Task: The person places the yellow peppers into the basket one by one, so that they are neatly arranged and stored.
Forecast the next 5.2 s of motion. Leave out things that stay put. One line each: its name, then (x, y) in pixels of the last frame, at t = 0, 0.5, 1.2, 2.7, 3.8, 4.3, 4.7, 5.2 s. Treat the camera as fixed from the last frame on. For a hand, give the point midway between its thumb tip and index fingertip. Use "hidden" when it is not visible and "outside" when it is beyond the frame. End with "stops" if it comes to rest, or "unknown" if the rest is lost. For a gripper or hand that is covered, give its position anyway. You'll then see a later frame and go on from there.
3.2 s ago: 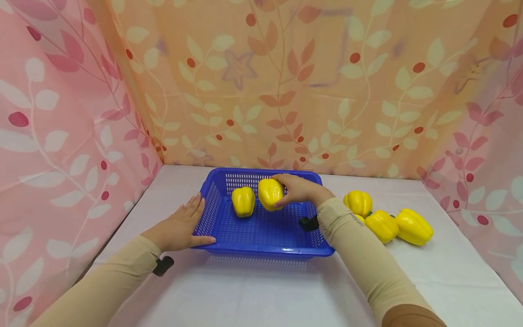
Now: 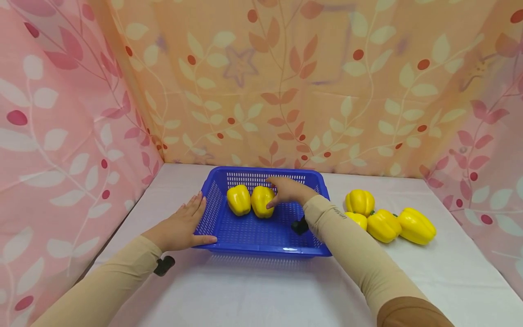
yellow bell pepper: (357, 222) (357, 222) (357, 222) (357, 222) (357, 222) (357, 222) (357, 231) (355, 232)
right hand: (264, 194) (265, 192) (276, 190) (329, 196) (354, 216) (356, 221) (356, 225) (353, 229)

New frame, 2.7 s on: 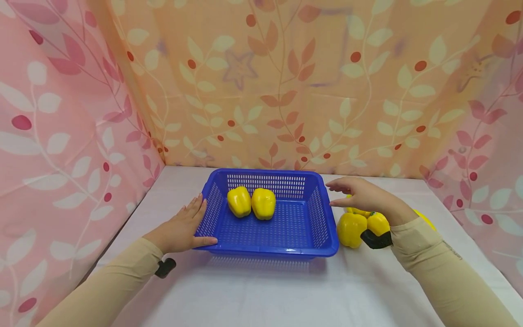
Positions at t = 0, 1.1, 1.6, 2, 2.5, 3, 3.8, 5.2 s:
yellow bell pepper: (351, 230) (351, 230) (351, 230) (353, 230) (351, 231) (350, 233) (350, 234) (353, 215)
right hand: (328, 197) (353, 216) (356, 221) (355, 225) (352, 230) (350, 233) (351, 232) (357, 213)

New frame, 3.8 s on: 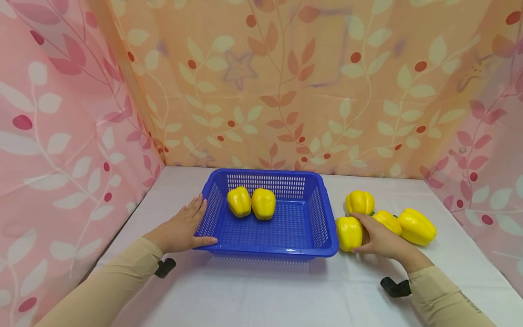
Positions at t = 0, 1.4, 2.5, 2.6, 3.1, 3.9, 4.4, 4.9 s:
yellow bell pepper: (349, 233) (352, 214) (346, 197) (342, 196) (329, 191) (308, 188) (300, 187) (291, 188)
right hand: (351, 233) (357, 214) (349, 196) (346, 195) (332, 189) (307, 187) (300, 186) (292, 186)

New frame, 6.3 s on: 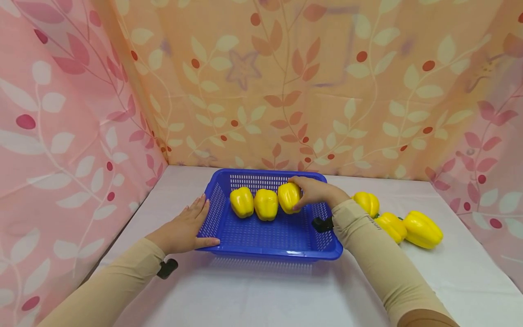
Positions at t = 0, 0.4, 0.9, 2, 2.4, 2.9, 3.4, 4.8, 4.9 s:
yellow bell pepper: (289, 197) (291, 201) (291, 205) stops
right hand: (289, 196) (290, 200) (290, 202) (292, 206) (292, 206) unknown

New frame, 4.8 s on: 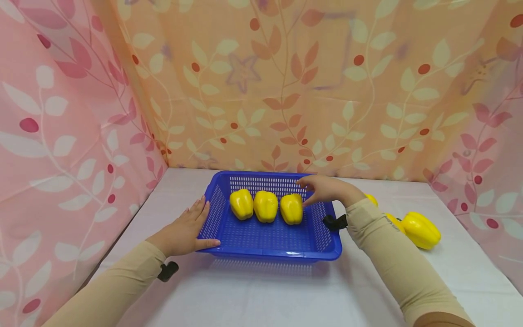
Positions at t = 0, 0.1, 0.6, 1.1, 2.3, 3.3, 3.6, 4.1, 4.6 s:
yellow bell pepper: (394, 223) (394, 223) (394, 223) (394, 223) (394, 223) (394, 223) (389, 231) (387, 235) (385, 239)
right hand: (299, 196) (300, 195) (309, 194) (323, 191) (367, 204) (382, 218) (383, 223) (385, 227) (388, 234)

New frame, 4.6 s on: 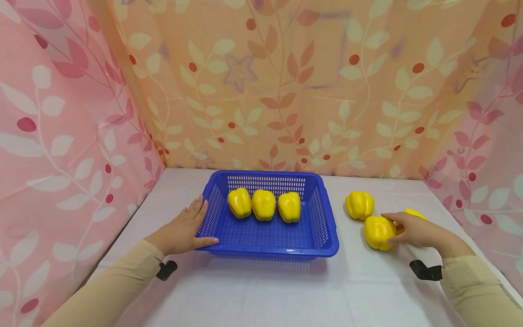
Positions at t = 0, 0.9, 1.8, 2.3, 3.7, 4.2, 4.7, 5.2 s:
yellow bell pepper: (379, 233) (377, 233) (376, 233) (376, 233) (349, 201) (323, 194) (299, 196) (277, 201)
right hand: (384, 231) (379, 230) (378, 235) (378, 233) (352, 201) (325, 194) (300, 198) (278, 201)

